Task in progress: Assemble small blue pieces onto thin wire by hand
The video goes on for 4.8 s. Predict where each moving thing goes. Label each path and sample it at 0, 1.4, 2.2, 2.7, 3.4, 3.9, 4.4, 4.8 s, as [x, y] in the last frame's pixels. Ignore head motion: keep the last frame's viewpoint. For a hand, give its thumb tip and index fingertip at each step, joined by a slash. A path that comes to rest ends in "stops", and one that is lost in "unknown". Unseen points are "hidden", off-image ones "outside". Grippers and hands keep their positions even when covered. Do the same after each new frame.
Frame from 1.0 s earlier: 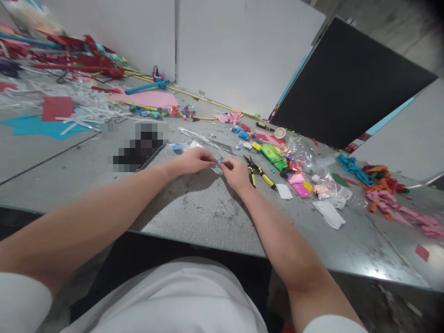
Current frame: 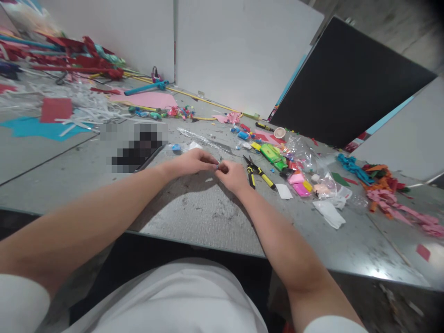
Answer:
left hand: [217, 169]/[218, 169] [215, 166]/[214, 166] [214, 168]/[214, 167] [213, 169]/[213, 168] [217, 171]/[219, 168] [216, 162]/[208, 168] [216, 163]/[213, 167] [213, 167]/[214, 164]
right hand: [215, 171]/[217, 173] [212, 169]/[214, 164] [220, 164]/[216, 164] [215, 163]/[217, 166] [214, 165]/[219, 169] [208, 169]/[212, 166] stops

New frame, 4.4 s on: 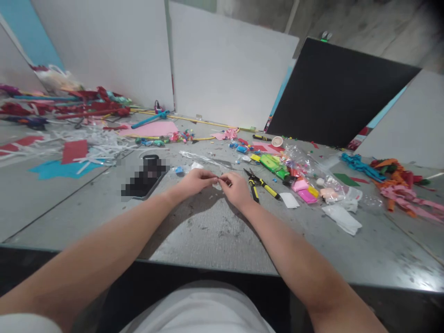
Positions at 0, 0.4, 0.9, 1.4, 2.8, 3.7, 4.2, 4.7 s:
right hand: [219, 180]/[217, 182] [217, 183]/[214, 181] [217, 182]/[215, 182] [222, 181]/[224, 186] [210, 198]/[217, 199] [215, 189]/[222, 193] [212, 204]/[222, 198] [215, 202]/[218, 198]

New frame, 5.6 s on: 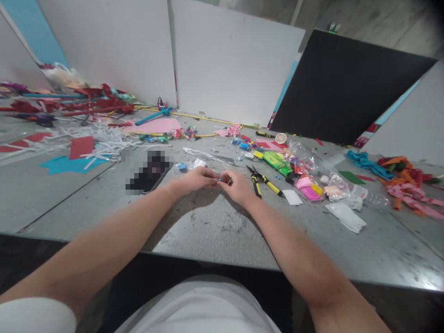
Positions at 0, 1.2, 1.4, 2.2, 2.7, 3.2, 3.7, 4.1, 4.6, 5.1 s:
thin wire with small blue pieces: [219, 179] [229, 176] [228, 177] [224, 182] [224, 182] [222, 183] [228, 179] stops
white clay in small plastic bag: [200, 164] [203, 157] [214, 171] [216, 180] [215, 182] [217, 182] [217, 176] stops
left hand: [220, 182]/[221, 183] [206, 166]/[201, 152] [215, 166]/[214, 166] [222, 177]/[216, 180] [222, 176]/[214, 182] [222, 174]/[216, 180] [215, 184]/[216, 179] [217, 183]/[216, 181] [221, 183]/[218, 181] [222, 181]/[219, 181]

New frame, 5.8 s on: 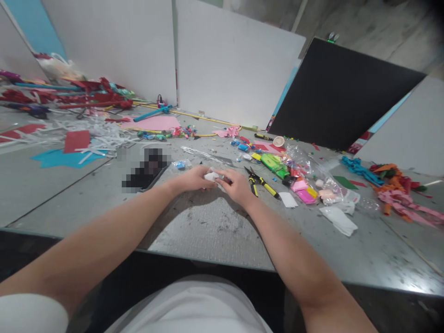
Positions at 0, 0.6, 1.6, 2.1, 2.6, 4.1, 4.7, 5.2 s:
white clay in small plastic bag: [212, 177] [210, 177] [209, 181] [212, 179] [217, 180] [185, 150] stops
clear plastic wrapper with white clay: [247, 157] [247, 157] [247, 157] [247, 157] [247, 157] [243, 155] [218, 168] [221, 183]
left hand: [218, 186]/[215, 184] [217, 189]/[213, 186] [218, 171]/[213, 175] [219, 169]/[214, 172] [218, 171]/[214, 166] [204, 168]/[205, 170] [223, 171]/[218, 174] [220, 181]/[213, 185]
right hand: [215, 179]/[212, 173] [213, 179]/[212, 181] [218, 175]/[222, 181] [218, 173]/[222, 179] [221, 172]/[222, 175] [244, 159]/[244, 157] [223, 171]/[224, 174] [228, 178]/[228, 185]

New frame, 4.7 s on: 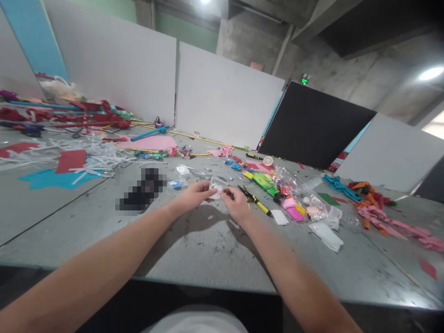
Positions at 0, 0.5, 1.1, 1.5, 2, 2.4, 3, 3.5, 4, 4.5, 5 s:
clear plastic wrapper with white clay: [216, 189] [219, 203] [222, 201] [224, 200] [219, 204] [220, 205] [219, 200] [217, 197] [217, 200] [219, 200] [219, 193]
left hand: [221, 192]/[215, 194] [218, 201]/[210, 204] [224, 198]/[217, 203] [225, 201]/[217, 208] [221, 201]/[212, 208] [223, 202]/[217, 210] [216, 202]/[210, 206] [216, 209]/[211, 214] [218, 210]/[210, 214] [217, 205]/[208, 209] [219, 193]/[218, 187]
right hand: [221, 191]/[220, 194] [225, 198]/[225, 204] [218, 201]/[218, 205] [218, 204]/[218, 206] [218, 202]/[218, 207] [217, 205]/[220, 208] [219, 202]/[222, 207] [218, 209]/[217, 211] [220, 208]/[220, 213] [223, 202]/[223, 206] unknown

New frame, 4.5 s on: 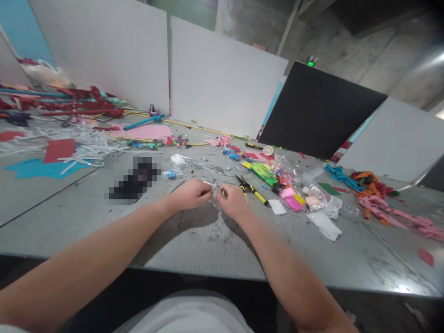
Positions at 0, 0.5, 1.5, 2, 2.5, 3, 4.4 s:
left hand: [211, 195]/[202, 199] [214, 183]/[213, 176] [213, 188]/[217, 183] [213, 199]/[219, 181] [214, 195]/[217, 181] [215, 189]/[217, 187] [211, 183]/[212, 177]

